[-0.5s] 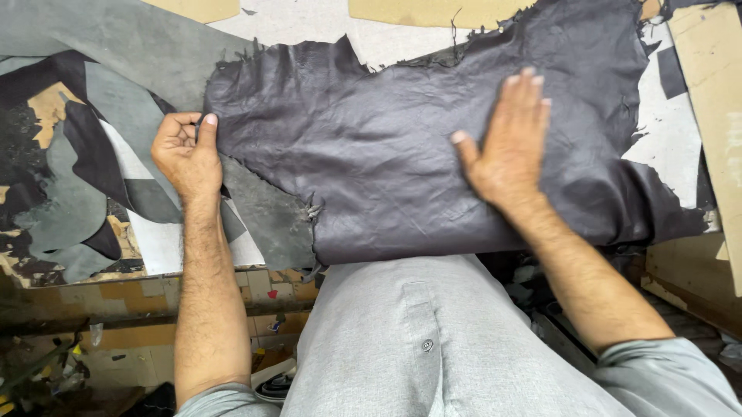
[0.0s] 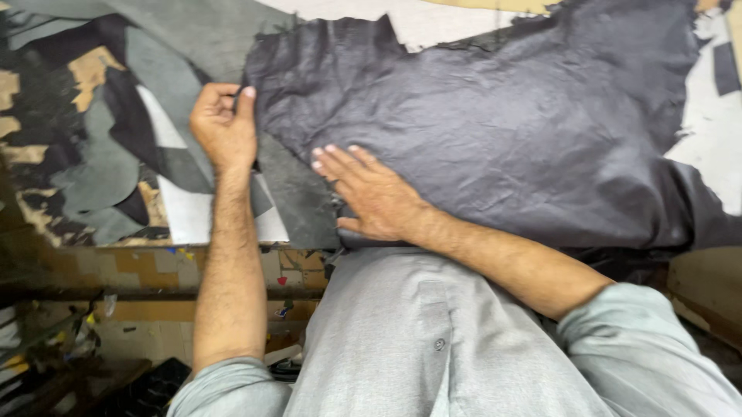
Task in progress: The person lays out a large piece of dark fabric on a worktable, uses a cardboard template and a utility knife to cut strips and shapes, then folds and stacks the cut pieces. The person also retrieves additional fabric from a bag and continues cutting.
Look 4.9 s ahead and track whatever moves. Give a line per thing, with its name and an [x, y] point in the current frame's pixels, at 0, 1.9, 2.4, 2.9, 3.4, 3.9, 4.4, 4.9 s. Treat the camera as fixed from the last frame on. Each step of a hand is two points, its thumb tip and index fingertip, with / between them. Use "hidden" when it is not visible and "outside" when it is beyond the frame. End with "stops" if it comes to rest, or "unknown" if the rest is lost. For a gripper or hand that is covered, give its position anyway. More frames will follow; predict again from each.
large dark leather hide: [487, 139] [472, 121] [482, 148] [467, 132] [501, 139] stops
long grey leather strip with pointed end: [174, 98] [174, 98] [174, 98] [191, 94] [189, 88] [240, 32] [461, 112] [423, 119]
shorter grey leather strip with dark reverse: [183, 168] [183, 168] [183, 168] [183, 168] [183, 168] [183, 168] [183, 168] [210, 141]
left hand: [253, 73]/[242, 76] [247, 210]/[247, 208] [271, 217]/[258, 218] [206, 60]/[143, 56] [139, 44]/[116, 52] [334, 96]/[320, 63] [426, 185]/[425, 160] [193, 125]/[151, 107]
right hand: [337, 224]/[326, 159] [658, 149]/[660, 161] unknown

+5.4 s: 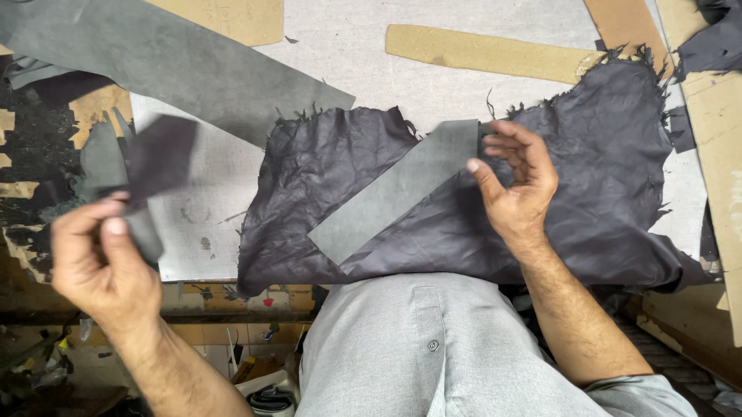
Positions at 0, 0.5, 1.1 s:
shorter grey leather strip with dark reverse: [153, 176] [437, 274] [419, 194]
left hand: [128, 214]/[135, 210] [390, 282]/[396, 237] [356, 237]/[342, 213]
right hand: [460, 168]/[493, 123] [423, 271]/[416, 250] [458, 155]/[488, 115]

